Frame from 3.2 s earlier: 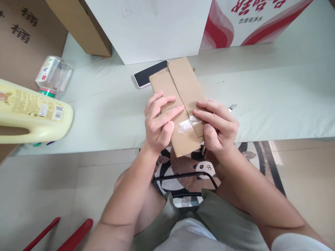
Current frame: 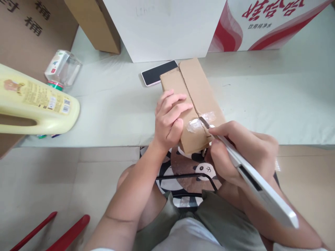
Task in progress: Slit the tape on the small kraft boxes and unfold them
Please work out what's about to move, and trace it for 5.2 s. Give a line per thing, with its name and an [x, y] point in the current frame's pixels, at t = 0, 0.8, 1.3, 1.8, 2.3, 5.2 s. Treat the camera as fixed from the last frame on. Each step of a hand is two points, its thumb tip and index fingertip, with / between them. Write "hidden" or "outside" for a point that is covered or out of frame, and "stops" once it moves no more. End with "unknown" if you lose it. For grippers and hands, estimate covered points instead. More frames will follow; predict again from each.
small kraft box: [193, 105] [192, 105] [192, 105] [191, 105] [180, 91] [188, 138]
white utility knife: [249, 174] [248, 174] [258, 174] [277, 137] [220, 105] hidden
left hand: [180, 119]/[191, 108] [180, 118]/[190, 108] [180, 118]/[189, 107] [177, 121]/[187, 108] [137, 96]/[153, 97] [166, 110]/[168, 108]
right hand: [216, 142]/[212, 143] [219, 143]/[214, 147] [219, 142]/[212, 142] [246, 112]/[247, 99] [218, 119]/[217, 99] [221, 109]/[218, 113]

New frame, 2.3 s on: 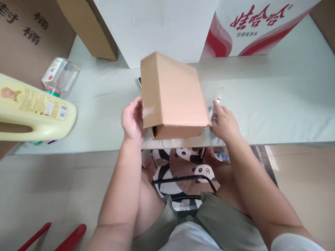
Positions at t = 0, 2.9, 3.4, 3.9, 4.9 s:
small kraft box: [174, 96] [184, 140] [181, 102] outside hidden
white utility knife: [215, 108] hidden hidden [209, 120] [209, 120]
left hand: [134, 101]/[149, 102] [161, 114]/[164, 112] [128, 98]/[137, 99] [140, 99]/[148, 105] [89, 113]/[101, 118]
right hand: [213, 121]/[212, 103] [214, 112]/[213, 115] [216, 122]/[218, 124] outside [153, 88]/[149, 86]

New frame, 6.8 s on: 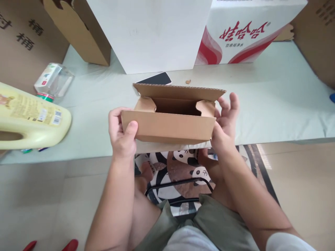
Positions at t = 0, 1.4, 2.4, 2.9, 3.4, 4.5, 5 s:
small kraft box: [174, 115] [174, 121] [161, 89] [170, 106] [174, 116] stops
white utility knife: [210, 119] [210, 119] [210, 119] [210, 119] [210, 119] [207, 111] [212, 130]
left hand: [136, 119]/[128, 111] [140, 120]/[146, 115] [127, 105]/[150, 106] unknown
right hand: [210, 120]/[230, 91] [218, 118]/[212, 101] [193, 133]/[195, 102] [191, 143]/[181, 115] [184, 155]/[179, 125] [197, 120]/[200, 112] unknown

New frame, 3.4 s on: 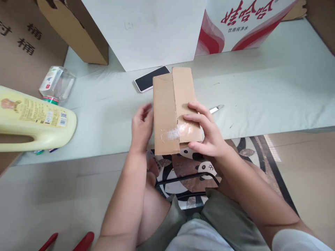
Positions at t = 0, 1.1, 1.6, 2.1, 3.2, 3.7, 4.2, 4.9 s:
small kraft box: [175, 110] [173, 111] [173, 112] [173, 110] [176, 111] [176, 109] [172, 110] [163, 99]
white utility knife: [215, 109] [208, 104] [213, 120] [226, 176] hidden hidden [234, 99] [210, 96]
left hand: [151, 108]/[150, 101] [158, 110]/[161, 104] [156, 116]/[163, 104] [155, 120]/[162, 104] [157, 120]/[165, 105] [159, 117]/[164, 103] [154, 118]/[159, 103] [133, 107]/[132, 104]
right hand: [187, 149]/[181, 119] [199, 113]/[202, 105] unknown

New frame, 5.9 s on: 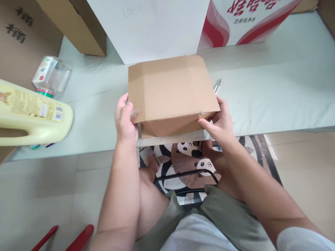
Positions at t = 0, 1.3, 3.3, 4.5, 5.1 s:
small kraft box: [173, 96] [165, 109] hidden hidden hidden
small kraft box: [76, 27] [76, 27] [76, 27] outside [82, 133]
left hand: [131, 100]/[134, 93] [131, 101]/[133, 104] [125, 98]/[134, 102] [64, 113]/[66, 115] [27, 119]/[52, 103]
right hand: [196, 121]/[208, 96] [218, 102]/[222, 102] unknown

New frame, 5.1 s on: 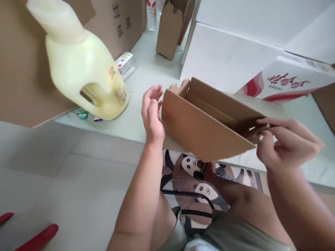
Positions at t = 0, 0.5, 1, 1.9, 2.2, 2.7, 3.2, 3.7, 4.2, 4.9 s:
small kraft box: [209, 122] [245, 121] [247, 127] [252, 126] [249, 127] [246, 128] [247, 128] [250, 128] [232, 111] [251, 117]
left hand: [153, 97]/[159, 91] [208, 108]/[209, 107] unknown
right hand: [257, 130]/[252, 137] [260, 147]/[260, 130] [265, 154]/[281, 132] [266, 143]/[286, 127] [267, 143]/[295, 124] [270, 145]/[268, 135] [272, 145]/[268, 132] [275, 145]/[263, 129] [260, 138]/[244, 127] [261, 157]/[271, 138]

